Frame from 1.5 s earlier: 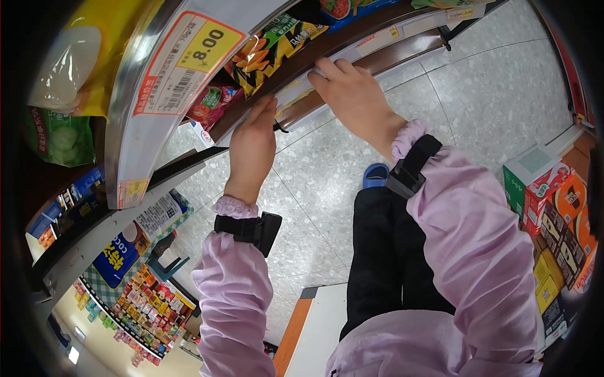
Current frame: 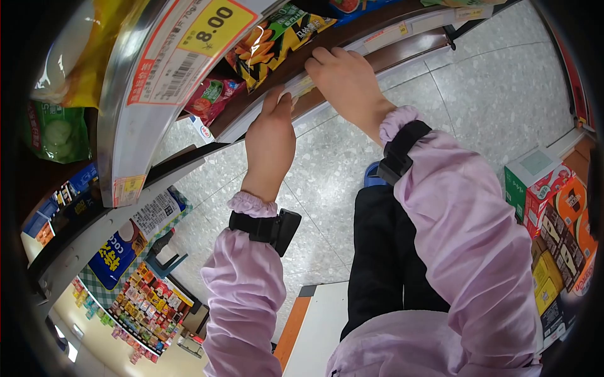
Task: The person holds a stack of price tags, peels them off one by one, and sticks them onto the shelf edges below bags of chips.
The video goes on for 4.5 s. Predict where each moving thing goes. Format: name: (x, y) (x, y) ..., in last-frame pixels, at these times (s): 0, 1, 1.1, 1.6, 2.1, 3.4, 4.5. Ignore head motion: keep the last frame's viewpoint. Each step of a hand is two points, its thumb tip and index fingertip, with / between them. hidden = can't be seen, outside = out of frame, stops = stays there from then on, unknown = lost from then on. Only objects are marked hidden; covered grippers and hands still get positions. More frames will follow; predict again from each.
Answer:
stack of price tags: (282, 96) (305, 122) (317, 132) outside hidden hidden hidden
left hand: (284, 116)/(288, 97) (294, 129)/(302, 115) (304, 139)/(315, 123) outside/(470, 351) unknown
right hand: (324, 78)/(318, 72) (346, 99)/(333, 75) (352, 109)/(343, 88) outside/(462, 375) unknown

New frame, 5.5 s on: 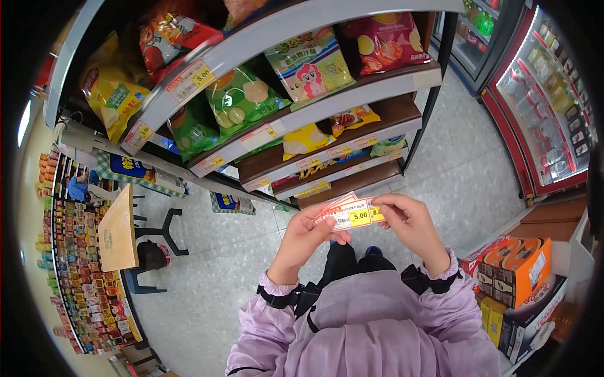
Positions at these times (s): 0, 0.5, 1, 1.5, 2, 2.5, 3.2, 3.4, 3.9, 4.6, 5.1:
stack of price tags: (338, 208) (299, 181) (284, 174) (270, 166) (281, 162) (301, 173) (340, 210) (349, 207) (349, 202) (336, 216) (340, 212)
5.00 price tag: (351, 217) (312, 191) (300, 181) (317, 159) (316, 158) (321, 186) (351, 222) (366, 221) (381, 223) (371, 230) (375, 228)
left hand: (333, 218)/(343, 202) (295, 193)/(305, 177) (277, 181)/(292, 170) (261, 167)/(275, 159) (271, 162)/(286, 152) (301, 181)/(319, 168) (344, 225)/(364, 194) (352, 226)/(369, 186) (347, 217)/(363, 209) (352, 228)/(356, 225) (356, 225)/(359, 223)
right hand: (385, 209)/(375, 200) (328, 191)/(328, 180) (318, 177)/(320, 172) (334, 157)/(339, 133) (336, 154)/(335, 145) (340, 174)/(339, 168) (367, 208)/(364, 202) (385, 210)/(382, 203) (398, 213)/(395, 207) (389, 224)/(385, 213) (392, 228)/(391, 215)

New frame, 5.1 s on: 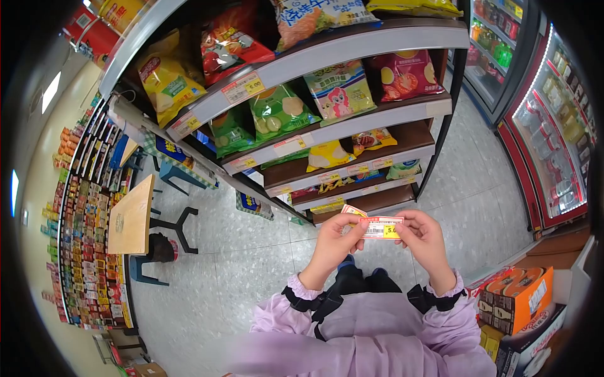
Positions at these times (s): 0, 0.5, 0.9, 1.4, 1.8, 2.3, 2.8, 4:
stack of price tags: (353, 211) (323, 208) (292, 197) (253, 187) (239, 179) (239, 178) (242, 174) (242, 172)
5.00 price tag: (381, 228) (355, 223) (322, 211) (269, 200) (256, 189) (256, 165) (251, 153) (241, 155)
left hand: (365, 223)/(368, 223) (336, 219)/(339, 217) (303, 207)/(307, 207) (260, 196)/(263, 193) (244, 187)/(248, 185) (237, 184)/(242, 167) (240, 179)/(237, 162) (240, 179)/(237, 162)
right hand: (396, 229)/(396, 219) (372, 220)/(373, 218) (336, 211)/(339, 205) (270, 197)/(273, 191) (256, 182)/(258, 180) (258, 159)/(260, 157) (253, 147)/(254, 145) (246, 147)/(247, 145)

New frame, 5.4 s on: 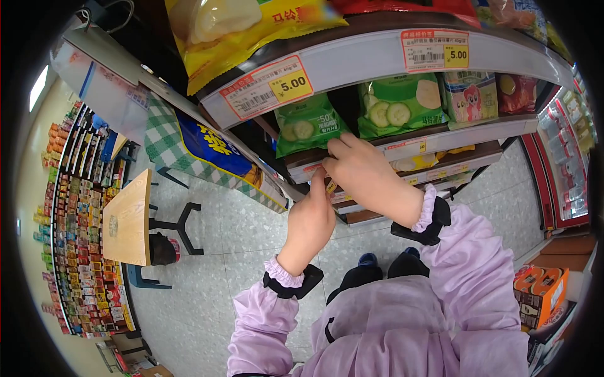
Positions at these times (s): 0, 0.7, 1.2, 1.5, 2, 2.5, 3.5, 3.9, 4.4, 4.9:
stack of price tags: (331, 188) (393, 200) (460, 177) (477, 173) (485, 177) (472, 195) (424, 222) (420, 227) (407, 234) (416, 228)
6.50 price tag: hidden (396, 201) (463, 179) (481, 177) (488, 180) (474, 198) (425, 227) (421, 231) (408, 237) (418, 230)
left hand: (327, 197)/(320, 170) (396, 205)/(390, 158) (464, 189)/(464, 166) (480, 182)/(476, 168) (482, 178)/(480, 180) (471, 200)/(470, 198) (424, 221)/(423, 225) (419, 225)/(420, 225) (407, 231)/(408, 226) (410, 229)/(412, 226)
right hand: (339, 175)/(336, 169) (413, 197)/(413, 188) (476, 170)/(472, 172) (489, 172)/(489, 171) (498, 175)/(493, 172) (481, 191)/(479, 190) (435, 221)/(435, 220) (431, 226)/(430, 224) (417, 236)/(417, 228) (434, 229)/(434, 227)

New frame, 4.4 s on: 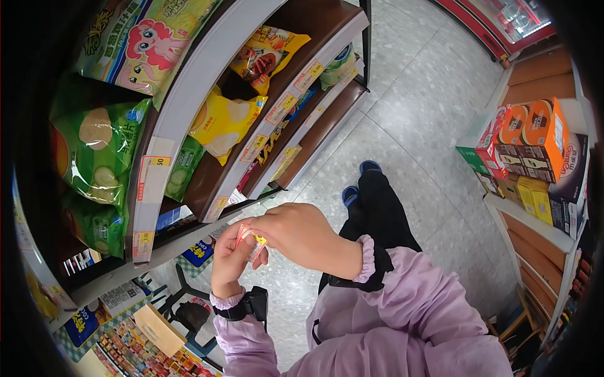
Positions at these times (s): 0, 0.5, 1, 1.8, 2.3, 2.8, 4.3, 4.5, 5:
stack of price tags: (252, 241) (254, 231) (260, 258) (249, 303) (164, 271) hidden hidden hidden hidden
6.50 price tag: (256, 244) (259, 229) (278, 251) (299, 281) (334, 252) hidden hidden hidden hidden
left hand: (251, 237)/(260, 220) (253, 232)/(261, 220) (259, 261)/(270, 247) (256, 316)/(273, 286) (154, 278)/(156, 243) unknown
right hand: (263, 237)/(257, 228) (272, 220)/(274, 215) (290, 263)/(291, 245) (314, 311)/(315, 288) (420, 299)/(398, 278) unknown

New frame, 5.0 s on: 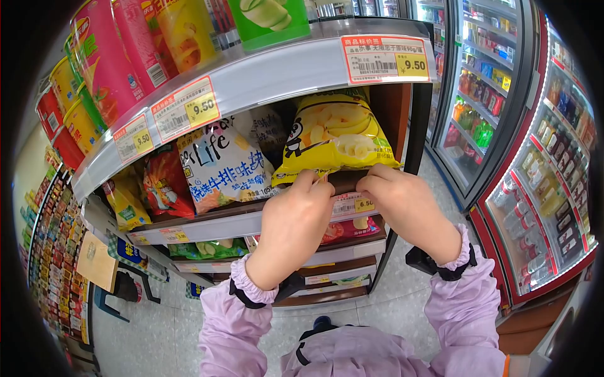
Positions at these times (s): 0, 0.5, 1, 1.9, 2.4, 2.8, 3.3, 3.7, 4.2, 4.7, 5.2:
stack of price tags: (321, 177) (321, 183) (320, 183) (319, 205) (310, 212) (320, 252) (319, 268) (315, 274) (317, 283) (279, 281) (218, 261)
6.50 price tag: hidden hidden hidden hidden hidden (323, 253) (325, 268) (322, 275) (322, 283) (298, 281) (263, 249)
left hand: (328, 203)/(326, 198) (327, 205)/(323, 202) (325, 204)/(322, 201) (315, 227)/(323, 202) (310, 227)/(324, 197) (323, 263)/(328, 211) (318, 276)/(331, 244) (315, 281)/(329, 252) (312, 285)/(328, 267) (281, 283)/(296, 270) (212, 263)/(224, 251)
right hand: (375, 208)/(370, 193) (376, 207)/(371, 197) (375, 206)/(369, 196) (370, 215)/(359, 198) (367, 218)/(359, 200) (338, 254)/(342, 239) (335, 261)/(336, 259) (336, 267)/(335, 262) (330, 277)/(334, 272) (306, 274)/(311, 265) (276, 242)/(280, 237)

